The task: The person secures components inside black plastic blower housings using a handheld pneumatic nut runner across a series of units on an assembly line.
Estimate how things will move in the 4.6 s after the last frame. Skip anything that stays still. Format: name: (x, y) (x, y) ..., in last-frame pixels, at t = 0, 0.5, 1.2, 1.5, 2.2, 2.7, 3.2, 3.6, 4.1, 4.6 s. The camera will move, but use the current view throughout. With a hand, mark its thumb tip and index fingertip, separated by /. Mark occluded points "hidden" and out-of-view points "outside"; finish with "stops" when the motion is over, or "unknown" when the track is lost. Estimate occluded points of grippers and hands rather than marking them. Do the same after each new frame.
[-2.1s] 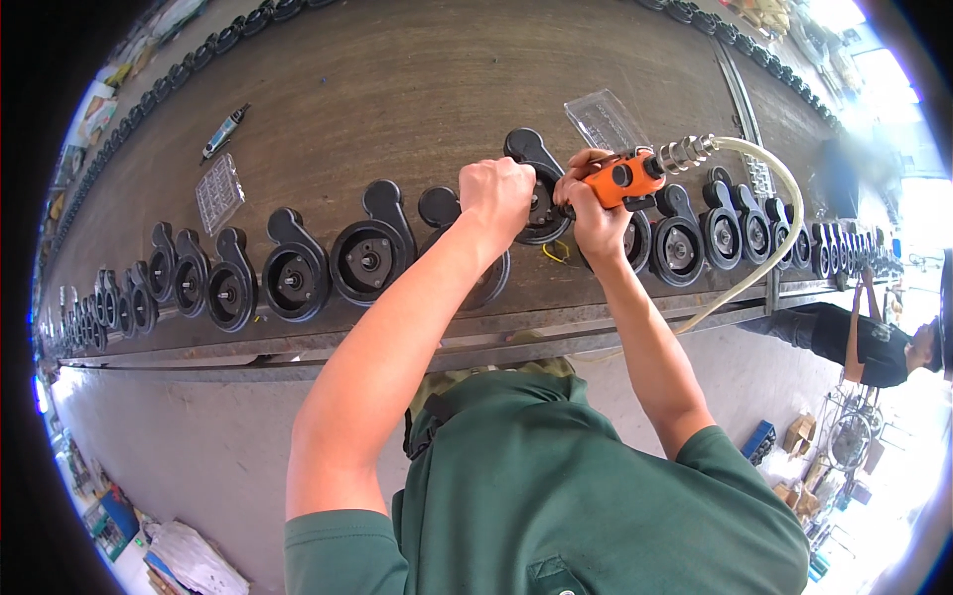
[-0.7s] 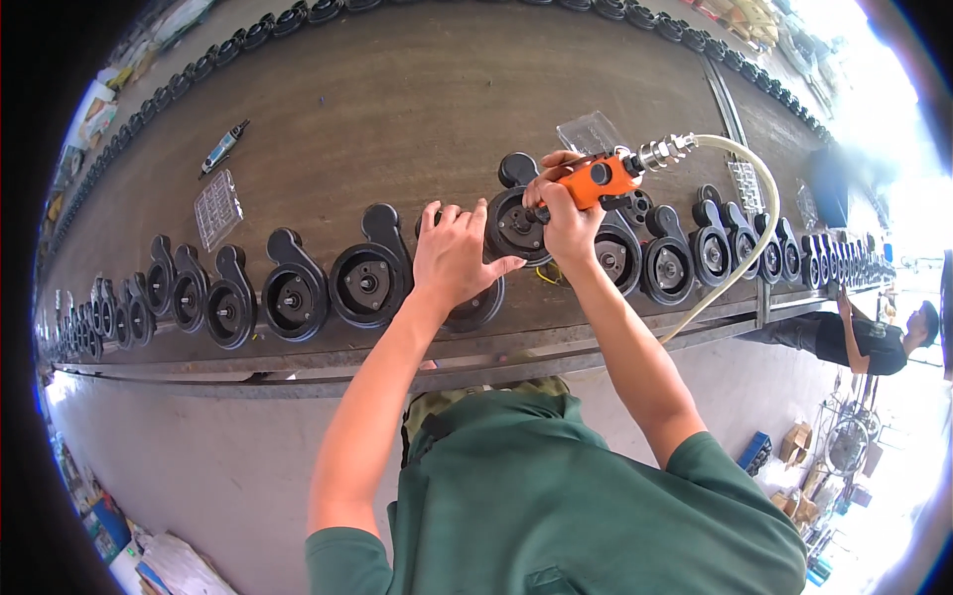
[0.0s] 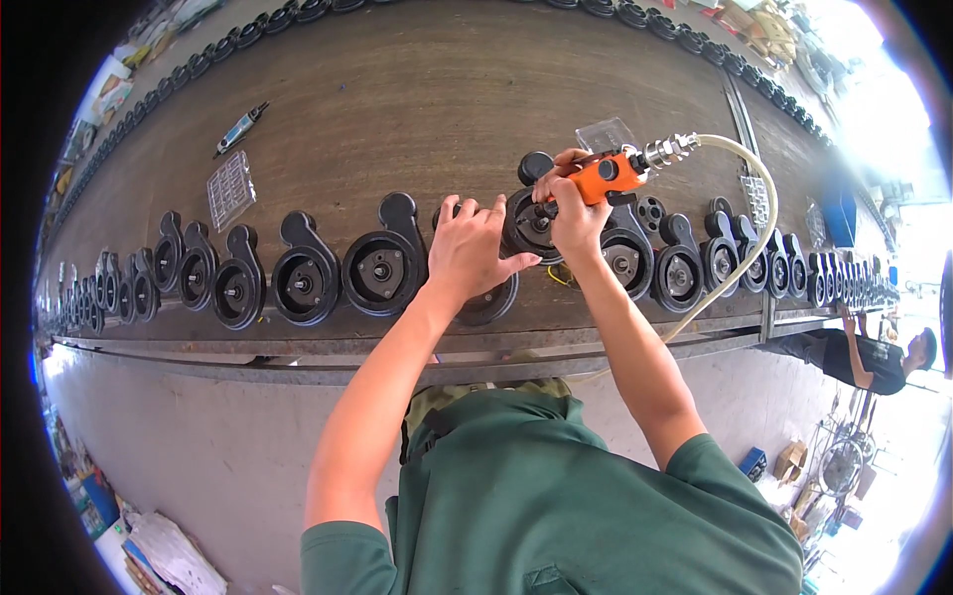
orange pneumatic nut runner: (605, 176) (608, 180) (586, 170) (579, 171) (567, 167) (636, 162) (627, 164) (608, 167) (633, 177) (634, 210)
left hand: (536, 262)/(499, 198) (537, 261)/(499, 197) (533, 262)/(503, 192) (536, 261)/(504, 192) (534, 260)/(501, 194) (533, 259)/(521, 213) (533, 260)/(517, 223) stops
right hand: (555, 178)/(560, 160) (557, 177)/(563, 160) (537, 179)/(542, 163) (530, 180)/(534, 168) (521, 180)/(523, 172) (586, 161)/(593, 148) (580, 164)/(587, 147) (562, 169)/(568, 157) (580, 175)/(585, 156) (584, 208)/(591, 189)

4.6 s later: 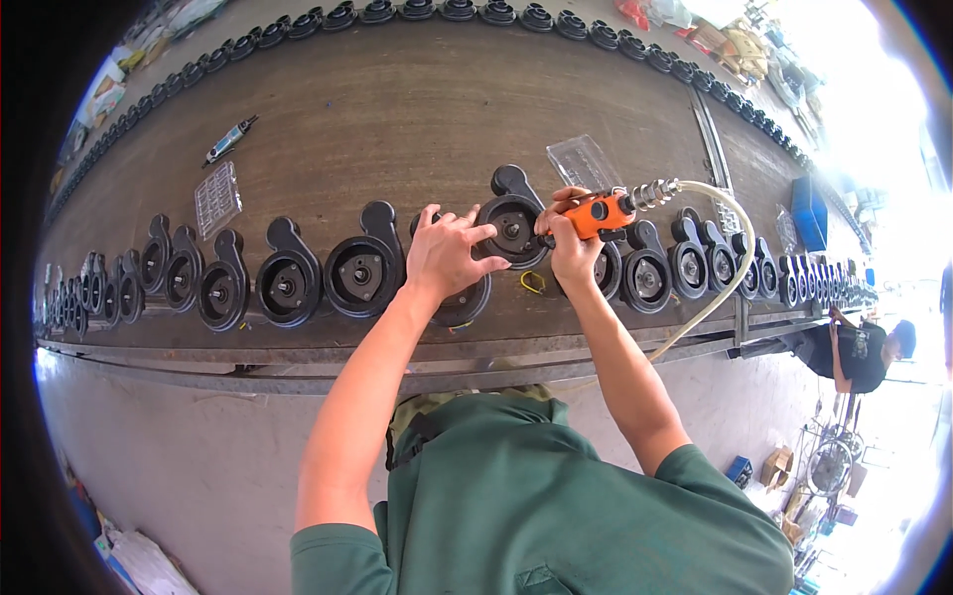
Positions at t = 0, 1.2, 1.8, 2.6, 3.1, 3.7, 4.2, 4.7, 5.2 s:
orange pneumatic nut runner: (599, 214) (659, 254) (723, 293) (709, 278) (662, 243) (669, 218) (660, 217) (665, 213) (648, 209)
left hand: (504, 267)/(491, 232) (497, 259)/(484, 226) (565, 284)/(568, 259) (563, 287)/(575, 247) (571, 287)/(560, 256) (570, 283)/(558, 262) stops
right hand: (552, 214)/(558, 196) (607, 236)/(616, 214) (694, 276)/(700, 261) (676, 267)/(680, 252) (629, 240)/(635, 226) (631, 215)/(636, 203) (624, 215)/(628, 203) (627, 213)/(630, 198) (612, 214)/(615, 207)

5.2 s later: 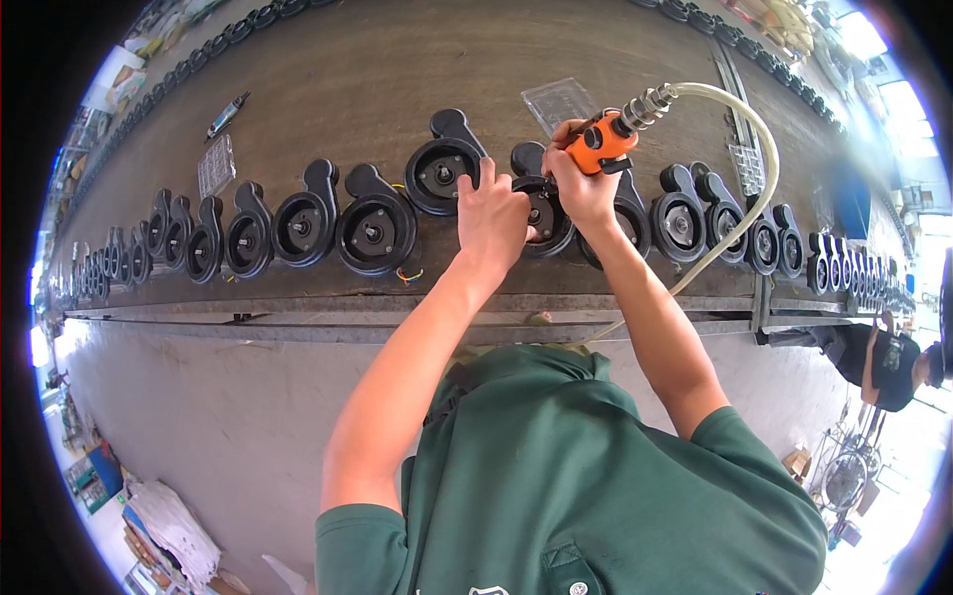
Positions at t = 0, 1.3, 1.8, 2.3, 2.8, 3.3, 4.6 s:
orange pneumatic nut runner: (600, 143) (628, 181) (614, 189) (614, 198) (587, 159) (554, 160) (635, 199)
left hand: (529, 233)/(513, 214) (526, 229)/(512, 207) (526, 229)/(511, 209) (516, 215)/(505, 203) (520, 226)/(507, 220) (523, 228)/(509, 223) (518, 221)/(500, 212)
right hand: (552, 150)/(556, 142) (574, 185)/(579, 167) (561, 195)/(569, 179) (555, 198)/(559, 177) (536, 170)/(537, 149) (508, 181)/(509, 169) (581, 198)/(585, 175)

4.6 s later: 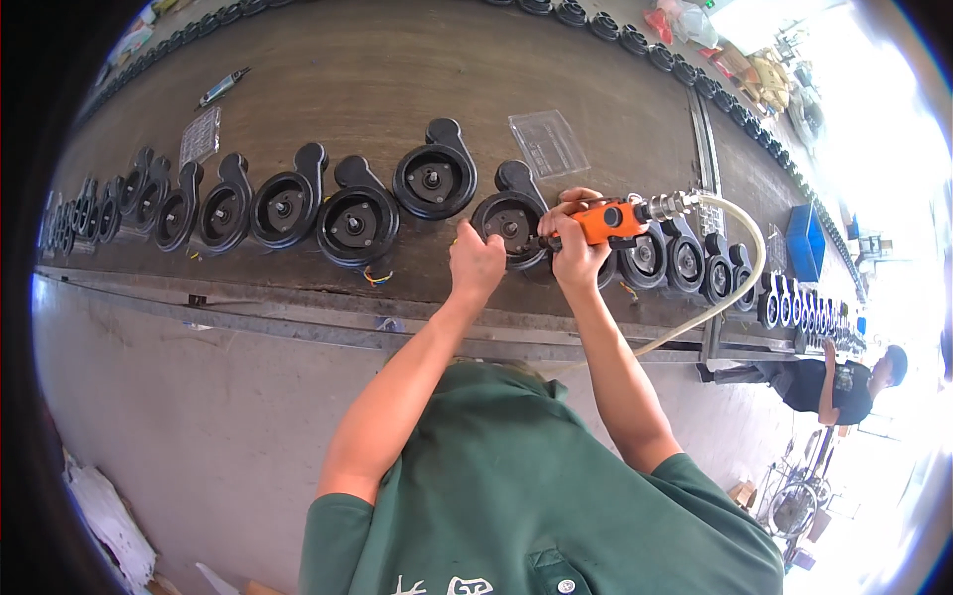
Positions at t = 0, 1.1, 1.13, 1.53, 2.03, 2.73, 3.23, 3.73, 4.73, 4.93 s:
orange pneumatic nut runner: (609, 222) (591, 219) (595, 215) (605, 177) (585, 178) (716, 288) (693, 274) (665, 253) (641, 206) (644, 200)
left hand: (491, 236)/(473, 226) (512, 246)/(480, 227) (515, 248)/(482, 229) (520, 250)/(486, 226) (518, 248)/(488, 221) (562, 265)/(555, 238) (555, 272)/(569, 233) (562, 274)/(564, 241) stops
right hand: (559, 217)/(565, 196) (543, 215)/(549, 192) (546, 210)/(552, 186) (556, 173)/(565, 158) (539, 175)/(546, 167) (680, 263)/(687, 244) (660, 256)/(668, 241) (631, 239)/(635, 224) (609, 205)/(610, 199) (610, 203)/(612, 196)

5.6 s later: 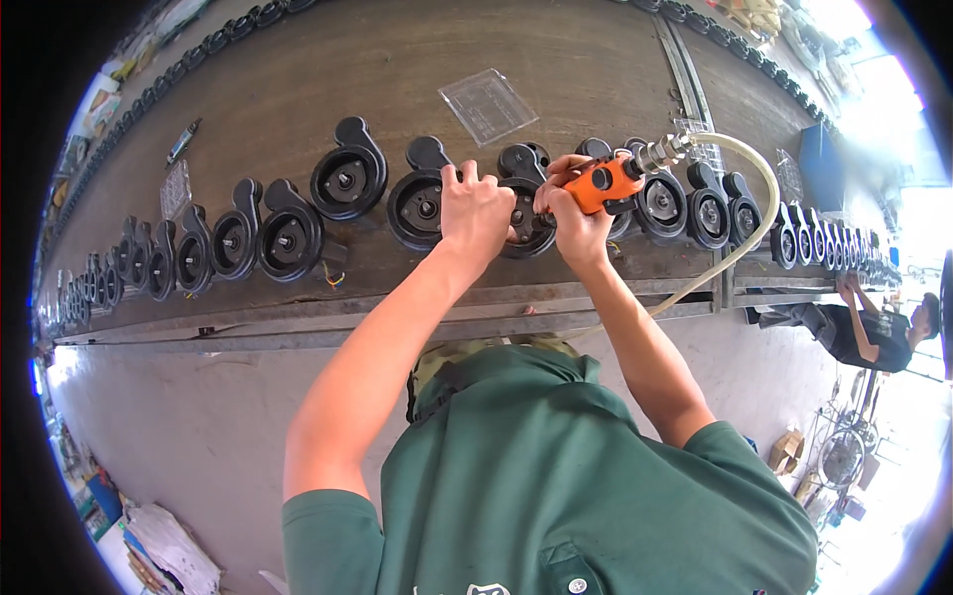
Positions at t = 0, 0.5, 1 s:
orange pneumatic nut runner: (603, 183) (601, 186) (576, 201)
right hand: (548, 187)/(555, 168) (546, 194)/(554, 175) (531, 209)/(530, 192)

